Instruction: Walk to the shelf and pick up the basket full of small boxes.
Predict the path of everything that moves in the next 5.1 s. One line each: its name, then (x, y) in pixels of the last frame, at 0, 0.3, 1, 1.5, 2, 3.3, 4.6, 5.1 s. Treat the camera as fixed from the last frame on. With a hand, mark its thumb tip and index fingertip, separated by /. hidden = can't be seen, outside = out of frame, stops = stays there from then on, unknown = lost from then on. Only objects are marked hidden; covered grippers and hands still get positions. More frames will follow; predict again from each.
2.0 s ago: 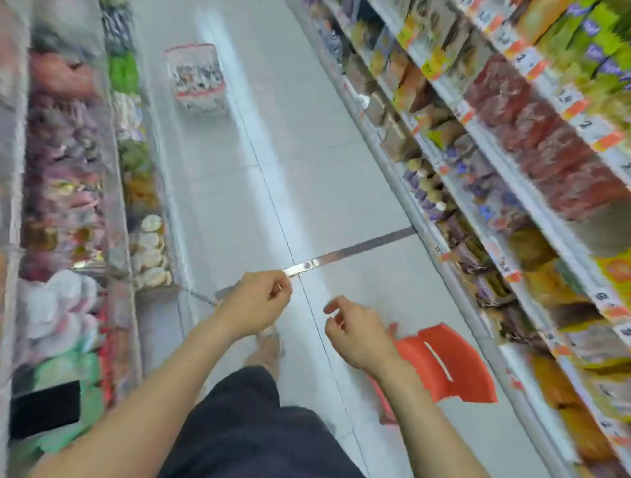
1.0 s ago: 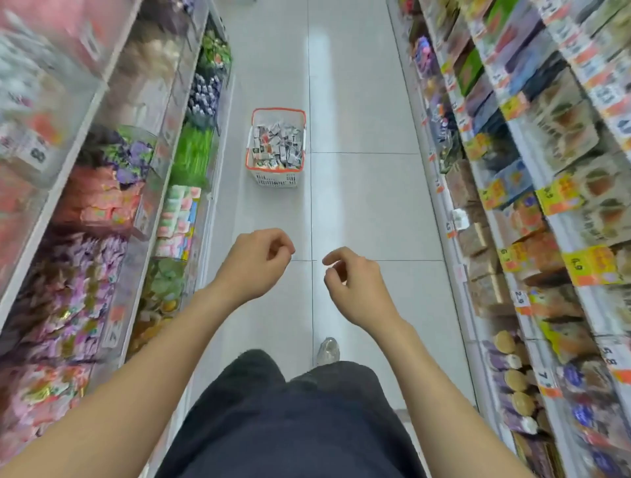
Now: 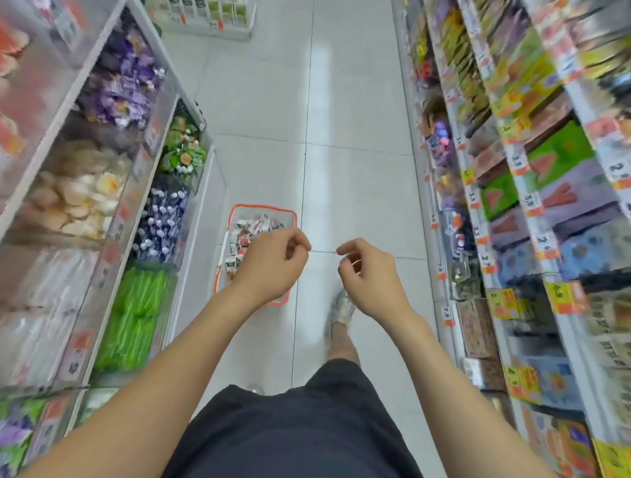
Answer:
white shopping basket with orange handles: (251, 241) (251, 241) (251, 241) (251, 241) (254, 250) (252, 251) outside outside
left hand: (297, 250)/(309, 252) (324, 154)/(334, 153) (256, 162)/(262, 158) (259, 229)/(261, 225) (272, 241)/(273, 237) (264, 241)/(256, 239) outside outside
right hand: (348, 261)/(339, 255) (359, 160)/(349, 161) (276, 145)/(271, 149) (270, 206)/(269, 206) (268, 209)/(265, 206) (252, 230)/(253, 236) outside outside

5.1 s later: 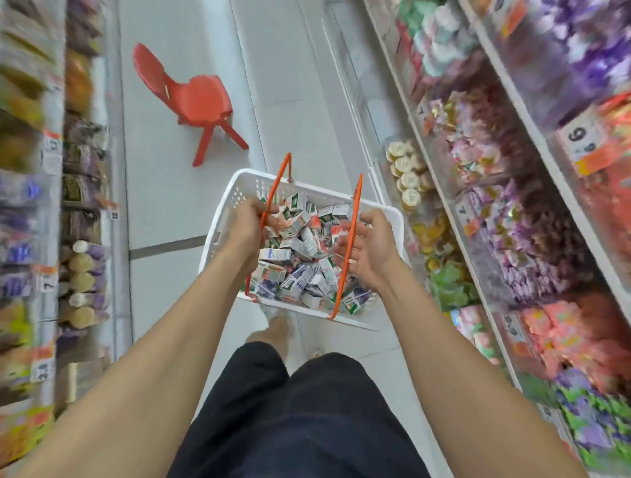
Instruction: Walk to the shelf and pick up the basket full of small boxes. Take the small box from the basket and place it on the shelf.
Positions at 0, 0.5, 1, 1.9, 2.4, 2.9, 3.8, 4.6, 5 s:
white shopping basket with orange handles: (304, 248) (274, 108) (280, 36) (302, 85) (302, 109) (300, 91) stops
left hand: (264, 210)/(280, 212) (241, 27)/(255, 37) outside (300, 33)/(298, 37) (291, 55)/(295, 65) (291, 34)/(291, 41) (306, 72)/(305, 74) (281, 79)/(278, 81) (284, 82)/(290, 82)
right hand: (358, 215)/(337, 226) (319, 51)/(305, 58) outside/(304, 7) (310, 70)/(309, 72) (310, 92)/(307, 95) (295, 61)/(297, 67) (306, 77)/(306, 76) (290, 73)/(291, 75) (294, 86)/(295, 87)

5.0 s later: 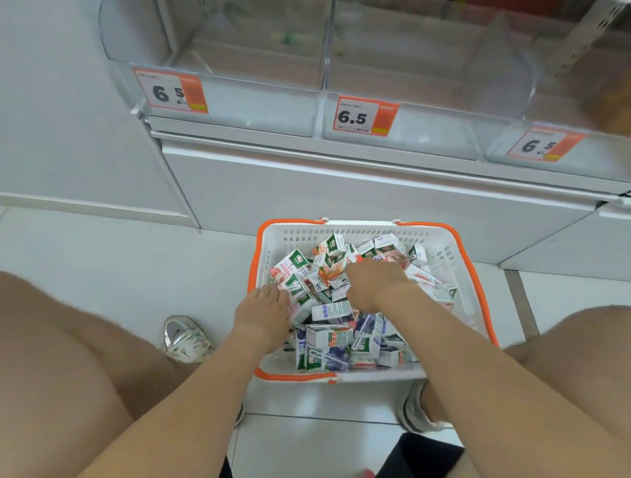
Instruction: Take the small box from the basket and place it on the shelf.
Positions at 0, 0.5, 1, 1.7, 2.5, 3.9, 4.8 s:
small orange juice carton: hidden hidden hidden (300, 250) (359, 119) hidden (342, 92)
left hand: (285, 309)/(281, 294) (254, 276)/(250, 259) (276, 301)/(262, 292) (298, 269)/(296, 236) (364, 119)/(351, 98) (314, 172)/(319, 165) (309, 209)/(304, 211)
right hand: (359, 286)/(357, 285) (362, 273)/(355, 266) (319, 222)/(318, 221) (335, 260)/(316, 227) (353, 129)/(355, 113) (354, 65)/(346, 69) (362, 288)/(369, 268)

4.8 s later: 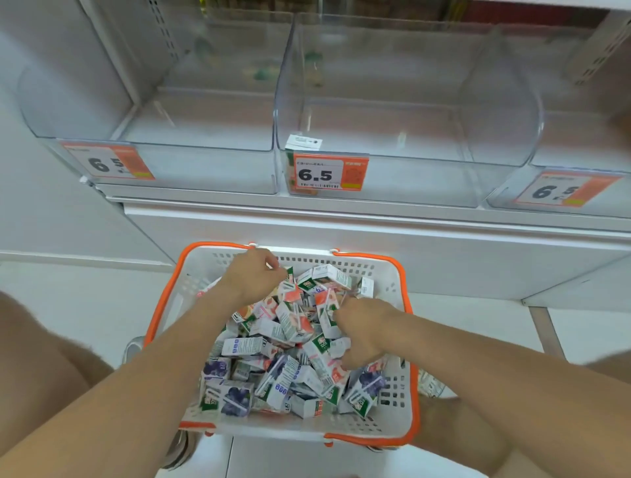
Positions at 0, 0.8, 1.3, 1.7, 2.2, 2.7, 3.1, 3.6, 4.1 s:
small peach juice carton: hidden (310, 241) (267, 111) (154, 81) (66, 122) (67, 133) stops
small orange juice carton: hidden (258, 231) (215, 140) (107, 146) (61, 204) (68, 180) (158, 150) (316, 89) (342, 134)
left hand: (282, 269)/(278, 270) (263, 215)/(263, 219) (210, 104)/(212, 111) (107, 121)/(87, 133) (54, 177)/(38, 168) (62, 157)/(56, 146) (152, 119)/(160, 114) (257, 73)/(269, 80) (289, 166)/(303, 139)
right hand: (345, 363)/(356, 334) (324, 216)/(316, 204) (277, 74)/(279, 96) (169, 111)/(163, 40) (85, 124)/(46, 79) (108, 107)/(90, 102) (174, 124)/(158, 108) (298, 89)/(324, 29) (346, 142)/(315, 108)

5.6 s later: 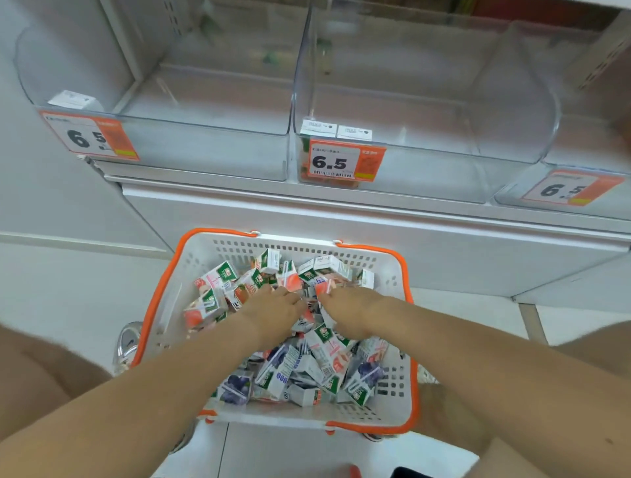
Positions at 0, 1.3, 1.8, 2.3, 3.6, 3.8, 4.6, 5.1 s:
small peach juice carton: hidden (184, 158) (100, 43) (123, 115) (114, 120) stops
small peach juice carton: hidden (234, 152) (179, 75) (165, 128) (151, 135) stops
small peach juice carton: hidden hidden hidden hidden hidden hidden (309, 325) (313, 271)
left hand: (284, 324)/(304, 298) (198, 169)/(165, 141) (111, 46)/(103, 1) (72, 102)/(138, 104) (173, 184)/(183, 171) (230, 264)/(238, 254) (262, 331)/(276, 299) (285, 280)/(270, 266)
right hand: (342, 319)/(322, 293) (231, 153)/(232, 113) (203, 102)/(163, 35) (162, 111)/(160, 101) (218, 216)/(212, 218) (295, 262)/(285, 259) (316, 355)/(308, 347) (304, 269)/(303, 251)

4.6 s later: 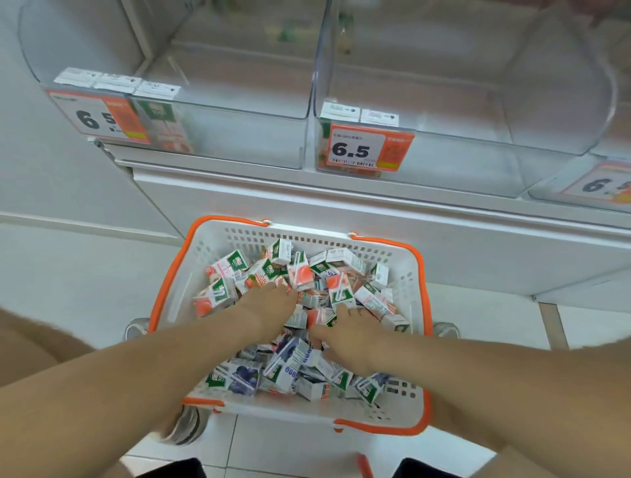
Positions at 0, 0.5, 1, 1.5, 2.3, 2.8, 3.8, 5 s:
small peach juice carton: hidden (289, 258) (284, 202) (196, 70) (213, 122) (218, 122) (205, 123) (205, 123)
small peach juice carton: (321, 319) (328, 265) (357, 200) (281, 120) (243, 111) (234, 118) (241, 127) (241, 127)
left hand: (273, 323)/(288, 291) (299, 274)/(283, 258) (289, 155)/(280, 181) (174, 2)/(158, 33) (191, 95)/(210, 60) (180, 99)/(211, 71) (250, 293)/(262, 269) (253, 272)/(279, 254)
right hand: (327, 350)/(319, 341) (320, 264)/(319, 244) (367, 174)/(350, 174) (234, 74)/(275, 57) (229, 90)/(232, 69) (226, 102)/(233, 83) (328, 294)/(318, 298) (307, 313)/(287, 281)

